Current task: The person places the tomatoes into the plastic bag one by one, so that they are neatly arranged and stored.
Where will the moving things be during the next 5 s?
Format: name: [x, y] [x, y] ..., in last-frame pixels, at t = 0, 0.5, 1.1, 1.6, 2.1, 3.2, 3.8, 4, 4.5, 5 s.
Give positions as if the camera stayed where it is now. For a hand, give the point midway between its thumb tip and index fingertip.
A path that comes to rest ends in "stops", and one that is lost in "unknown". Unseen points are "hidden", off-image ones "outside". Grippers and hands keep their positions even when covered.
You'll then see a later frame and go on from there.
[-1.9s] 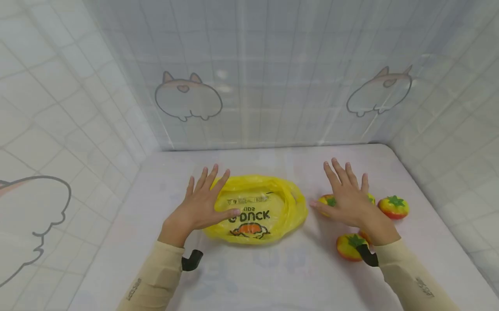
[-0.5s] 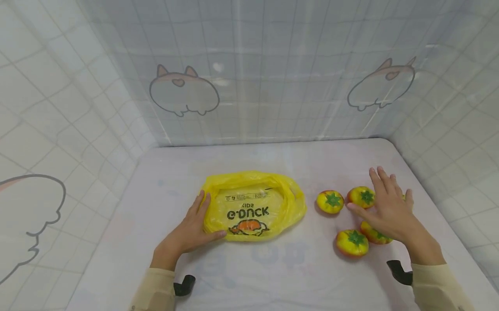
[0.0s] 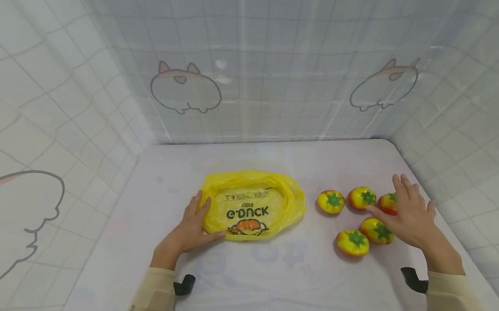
yellow-red tomato: [391, 204] [391, 204] [391, 204] [399, 202] [398, 202] [391, 187] [381, 182] [381, 179] [374, 177] [360, 176]
right hand: [378, 193] [393, 195] [391, 198] [396, 199] [396, 202] [387, 189] [378, 183] [377, 180] [370, 178] [357, 176]

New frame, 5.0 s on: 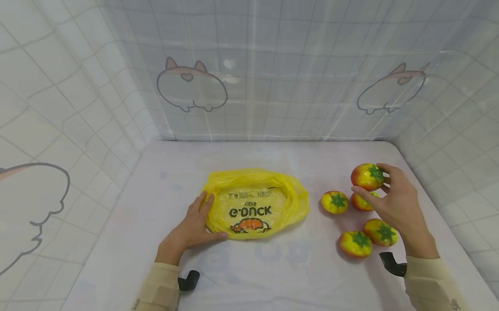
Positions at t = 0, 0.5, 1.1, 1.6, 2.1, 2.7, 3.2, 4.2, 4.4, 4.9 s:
yellow-red tomato: [367, 177] [350, 177] [321, 179] [312, 180] [301, 180] [284, 182] [269, 185] [243, 187] [239, 188] [231, 193]
right hand: [362, 178] [344, 178] [316, 181] [306, 182] [294, 181] [276, 184] [260, 187] [234, 189] [229, 190] [221, 196]

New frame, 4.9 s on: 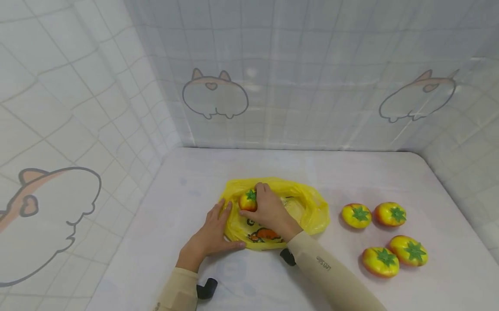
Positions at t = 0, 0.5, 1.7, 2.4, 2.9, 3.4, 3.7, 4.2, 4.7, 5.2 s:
right hand: [240, 203] [238, 205] [249, 198] [286, 185] [325, 185] [356, 191] [376, 196] [391, 208] [399, 215] [407, 232]

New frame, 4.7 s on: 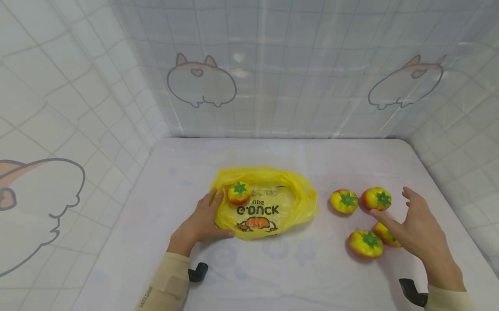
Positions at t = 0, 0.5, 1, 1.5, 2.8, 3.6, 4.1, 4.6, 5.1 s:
yellow-red tomato: [388, 234] [388, 234] [388, 234] [391, 233] [397, 221] [391, 208] [372, 199] [358, 193] [339, 188]
right hand: [385, 202] [393, 218] [390, 227] [386, 231] [395, 223] [387, 209] [368, 201] [352, 193] [333, 189]

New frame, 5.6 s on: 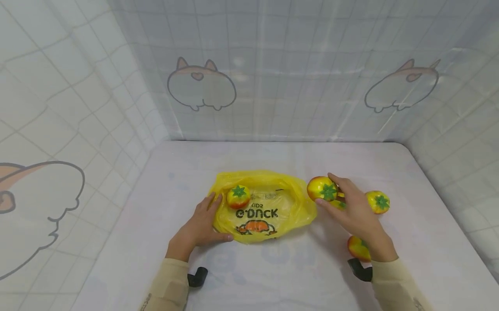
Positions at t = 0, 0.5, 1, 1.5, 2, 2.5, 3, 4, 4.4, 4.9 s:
yellow-red tomato: [322, 190] [304, 189] [290, 184] [270, 189] [267, 190] [264, 193] stops
right hand: [317, 189] [298, 189] [283, 184] [263, 189] [258, 189] [257, 193] [256, 193] [263, 188] [268, 184] [273, 183]

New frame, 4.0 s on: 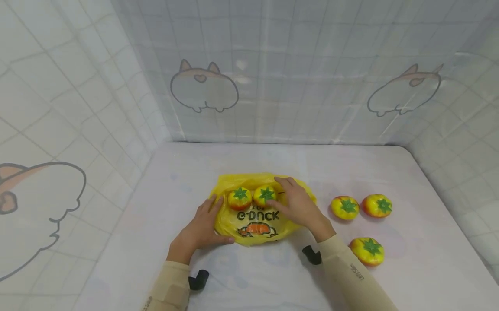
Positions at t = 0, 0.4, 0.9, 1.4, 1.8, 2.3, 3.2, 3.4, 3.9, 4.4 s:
right hand: [264, 191] [270, 187] [275, 186] [287, 184] [297, 184] [315, 180] [356, 182] [366, 183] [377, 190] [378, 195]

